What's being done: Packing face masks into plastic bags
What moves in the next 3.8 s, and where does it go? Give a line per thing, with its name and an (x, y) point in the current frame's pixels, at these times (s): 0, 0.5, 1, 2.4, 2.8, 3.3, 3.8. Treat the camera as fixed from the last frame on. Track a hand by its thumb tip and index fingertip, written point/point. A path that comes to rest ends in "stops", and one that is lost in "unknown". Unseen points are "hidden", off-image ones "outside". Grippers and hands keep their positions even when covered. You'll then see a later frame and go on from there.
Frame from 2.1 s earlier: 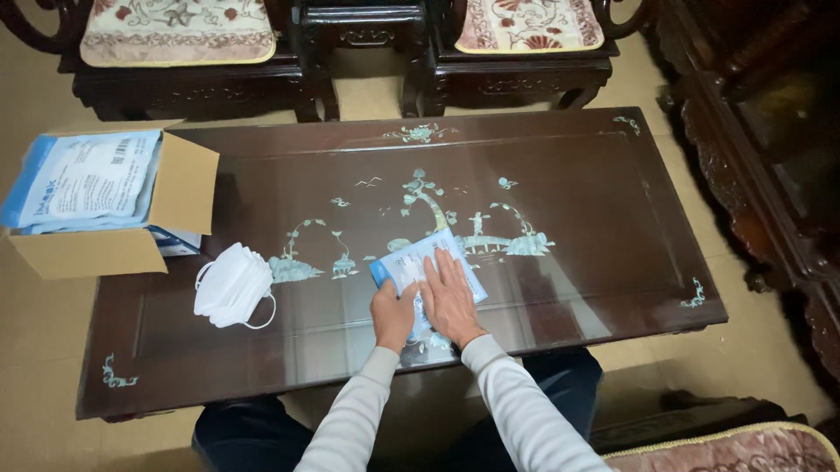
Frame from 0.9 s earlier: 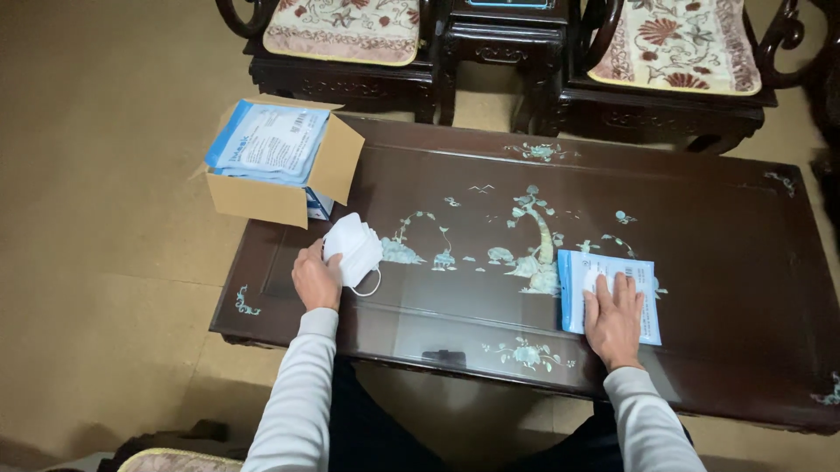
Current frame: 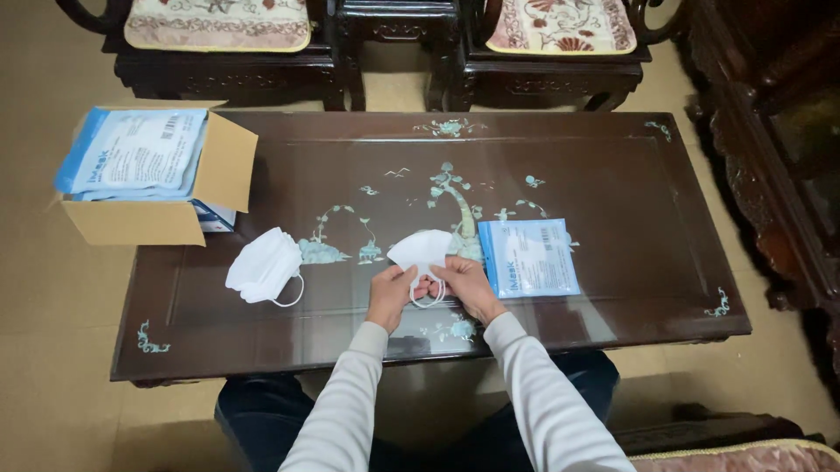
blue and white plastic bag: (529, 258) (529, 258) (529, 258) (480, 256) (475, 254) (463, 266) (463, 261)
white folded face mask: (421, 250) (423, 274) (419, 272) (445, 280) (443, 276) hidden hidden
left hand: (420, 266)/(418, 268) (422, 274)/(419, 272) (420, 265)/(415, 265) (443, 269)/(445, 269) (437, 277)/(437, 277) (447, 257)/(444, 260) (452, 266)/(442, 270)
right hand: (427, 268)/(427, 269) (446, 263)/(434, 260) (443, 263)/(449, 252) (455, 285)/(457, 278) (466, 268)/(467, 274) (466, 268)/(475, 244) (464, 269)/(473, 244)

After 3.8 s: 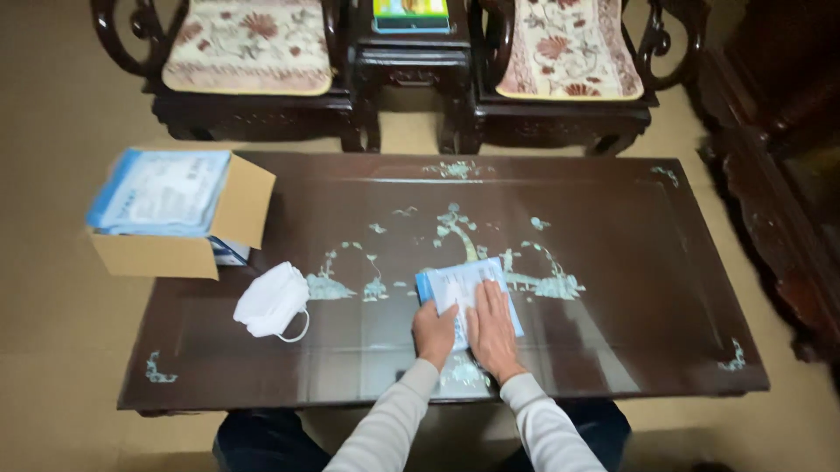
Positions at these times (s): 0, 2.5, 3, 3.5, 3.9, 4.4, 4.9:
blue and white plastic bag: (469, 302) (440, 275) (440, 275) (498, 293) (549, 309) stops
white folded face mask: hidden hidden hidden hidden (268, 289) (409, 308) (405, 285)
left hand: (457, 306)/(447, 309) (187, 318)/(189, 318) (273, 290)/(250, 300) (263, 298)/(256, 296) (247, 292)/(240, 290) (394, 301)/(386, 296) (410, 302)/(412, 299)
right hand: (469, 311)/(478, 285) (549, 289)/(570, 262) (385, 294)/(383, 290) (467, 257)/(471, 258) (525, 308)/(548, 287) (413, 311)/(412, 309) (415, 301)/(416, 312)

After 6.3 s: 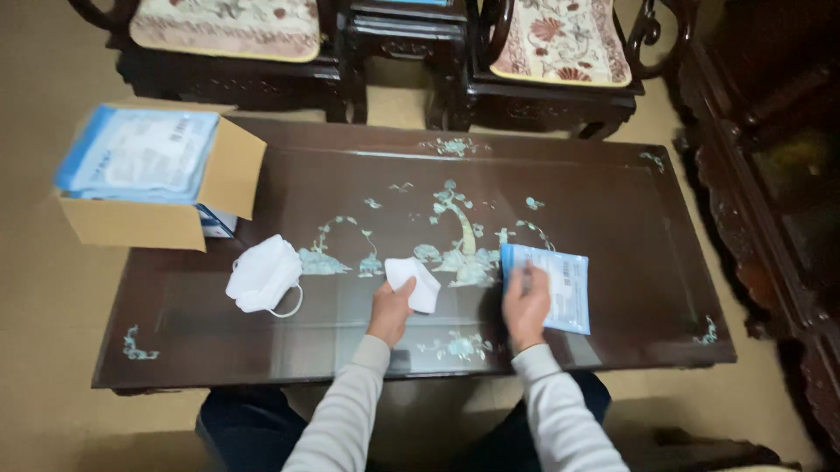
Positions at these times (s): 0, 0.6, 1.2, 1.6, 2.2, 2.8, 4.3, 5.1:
blue and white plastic bag: (547, 287) (547, 285) (471, 269) (451, 288) (450, 285) (450, 286) (526, 280) (527, 279)
white folded face mask: (412, 283) (421, 285) (434, 292) (414, 289) hidden hidden hidden hidden
left hand: (420, 275)/(412, 274) (427, 280)/(418, 276) (432, 290)/(429, 288) (415, 272)/(418, 279) (438, 289)/(426, 295) (435, 287)/(427, 295) (262, 286)/(229, 264) (264, 287)/(237, 279)
right hand: (518, 270)/(526, 263) (511, 286)/(523, 285) (458, 286)/(460, 287) (450, 282)/(459, 259) (446, 287)/(455, 259) (442, 286)/(448, 262) (507, 282)/(516, 263) (508, 280)/(517, 262)

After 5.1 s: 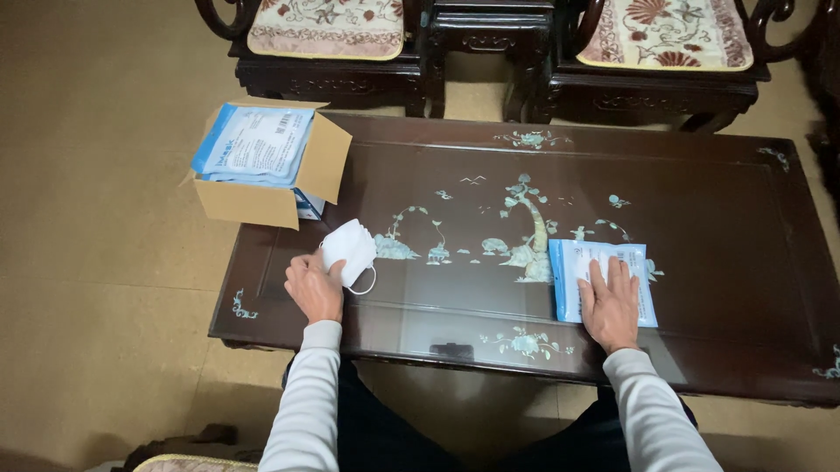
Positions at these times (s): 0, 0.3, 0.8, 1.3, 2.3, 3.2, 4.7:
blue and white plastic bag: (602, 282) (603, 282) (603, 283) (602, 281) (602, 281) (602, 281) (523, 286)
white folded face mask: (349, 250) (349, 252) (351, 252) (474, 272) (484, 258) (480, 278) (486, 283)
left hand: (343, 266)/(321, 257) (342, 264)/(324, 259) (343, 263)/(329, 266) (454, 270)/(450, 266) (480, 276)/(481, 272) (481, 271)/(472, 268) (485, 266)/(493, 279)
right hand: (581, 281)/(593, 263) (580, 281)/(592, 262) (581, 282)/(593, 264) (519, 260)/(518, 251) (497, 278)/(494, 277) (553, 268)/(561, 259) (524, 285)/(534, 260)

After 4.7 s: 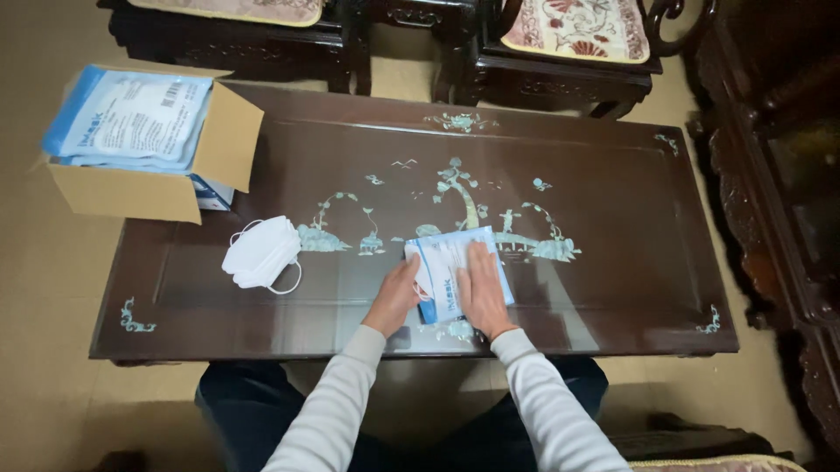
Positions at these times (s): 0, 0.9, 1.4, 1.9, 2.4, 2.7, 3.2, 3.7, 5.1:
blue and white plastic bag: (459, 273) (462, 273) (460, 275) (506, 265) (531, 265) stops
white folded face mask: hidden hidden hidden hidden hidden (242, 252) (302, 237) (425, 261) (416, 271)
left hand: (420, 254)/(430, 267) (454, 265)/(448, 266) (449, 273)/(441, 279) (373, 262)/(372, 255) (257, 256)/(250, 238) (230, 272)/(202, 256) (281, 256)/(279, 247) (408, 262)/(408, 258) (399, 248)/(408, 245)
right hand: (460, 271)/(469, 245) (457, 276)/(463, 248) (452, 277)/(458, 251) (496, 268)/(503, 244) (519, 264)/(528, 244) (520, 264)/(529, 243) (518, 266)/(530, 247) (510, 254)/(510, 243) (430, 264)/(433, 255)

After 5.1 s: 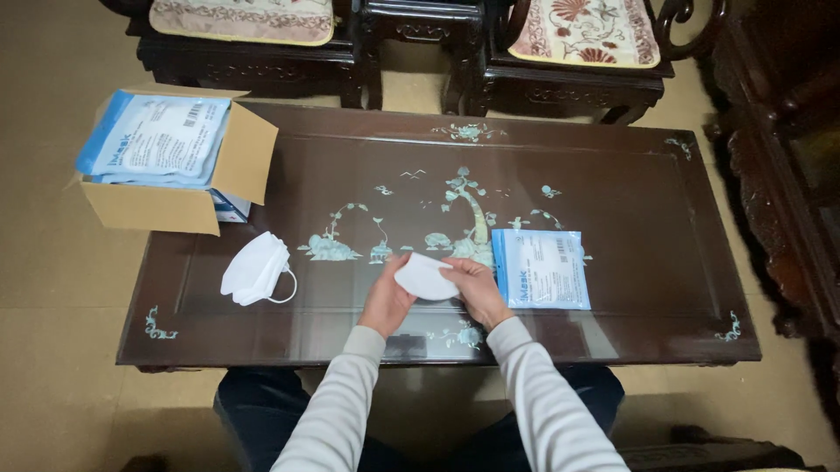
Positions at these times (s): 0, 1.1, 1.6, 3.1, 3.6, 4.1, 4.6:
blue and white plastic bag: (541, 269) (544, 269) (509, 266) (462, 277) (463, 279) (460, 279) (495, 270)
white folded face mask: (425, 277) (427, 270) (460, 288) hidden hidden hidden hidden
left hand: (407, 255)/(416, 252) (422, 264)/(419, 261) (461, 278)/(458, 275) (453, 273)/(449, 277) (450, 275)/(453, 275) (448, 273)/(450, 273) (397, 272)/(395, 265)
right hand: (439, 270)/(442, 261) (508, 274)/(518, 272) (495, 278)/(495, 278) (469, 278)/(476, 247) (465, 281)/(470, 251) (460, 281)/(463, 253) (484, 269)/(494, 248)

